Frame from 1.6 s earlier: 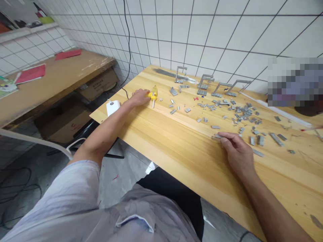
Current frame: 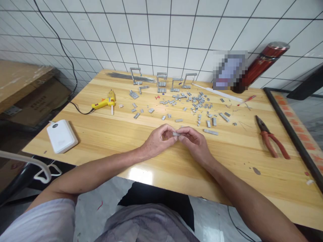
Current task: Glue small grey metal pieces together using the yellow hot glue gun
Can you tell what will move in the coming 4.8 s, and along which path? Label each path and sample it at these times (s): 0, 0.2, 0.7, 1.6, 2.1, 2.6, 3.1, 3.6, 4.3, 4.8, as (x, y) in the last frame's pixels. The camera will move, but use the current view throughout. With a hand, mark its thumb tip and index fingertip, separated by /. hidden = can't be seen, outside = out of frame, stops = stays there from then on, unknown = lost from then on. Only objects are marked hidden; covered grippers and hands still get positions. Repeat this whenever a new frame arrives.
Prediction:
grey metal staple strip: (176, 134) (177, 134) (183, 131) (174, 140) (176, 141) (174, 142) stops
left hand: (179, 137)/(175, 135) (180, 138)/(173, 137) (184, 135)/(175, 130) (163, 138)/(162, 138) (165, 140)/(166, 140) (166, 141)/(167, 141) (167, 142)/(167, 142) stops
right hand: (178, 136)/(177, 133) (177, 137)/(176, 132) (183, 129)/(182, 127) (177, 138)/(174, 134) (176, 142)/(173, 141) (175, 142)/(174, 142) stops

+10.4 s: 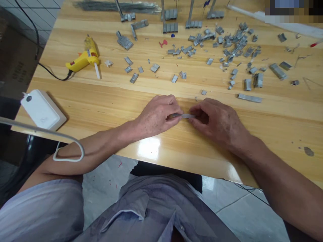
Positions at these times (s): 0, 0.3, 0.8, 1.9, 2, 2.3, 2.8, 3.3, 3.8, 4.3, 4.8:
right hand: (190, 117)/(190, 116) (199, 108)/(203, 112) (198, 109)/(199, 111) (198, 113)/(201, 113) (198, 113)/(201, 113) (199, 111)/(202, 115) (202, 113)/(204, 116) (198, 109)/(205, 115) (198, 111)/(202, 110) (195, 118)/(194, 118) (192, 116)/(192, 118)

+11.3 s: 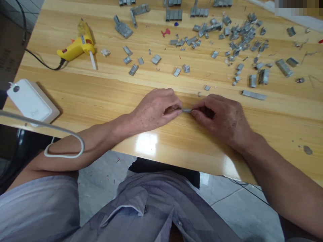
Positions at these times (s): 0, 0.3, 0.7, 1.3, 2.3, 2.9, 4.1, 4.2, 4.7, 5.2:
right hand: (194, 111)/(192, 113) (192, 113)/(193, 114) (197, 105)/(198, 114) (195, 107)/(193, 110) (189, 116)/(184, 113) (190, 114)/(186, 114) (196, 106)/(194, 104) (197, 106)/(194, 104) (194, 108)/(190, 106) (196, 104)/(192, 104)

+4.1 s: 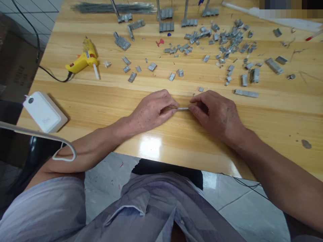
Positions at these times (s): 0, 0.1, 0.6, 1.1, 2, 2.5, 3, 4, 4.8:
left hand: (174, 108)/(178, 109) (173, 107)/(176, 109) (174, 109)/(176, 108) (175, 108)/(174, 109) (180, 114)/(180, 107) (181, 112)/(180, 108) (181, 112)/(179, 108) (181, 111)/(179, 108) (178, 110)/(178, 108)

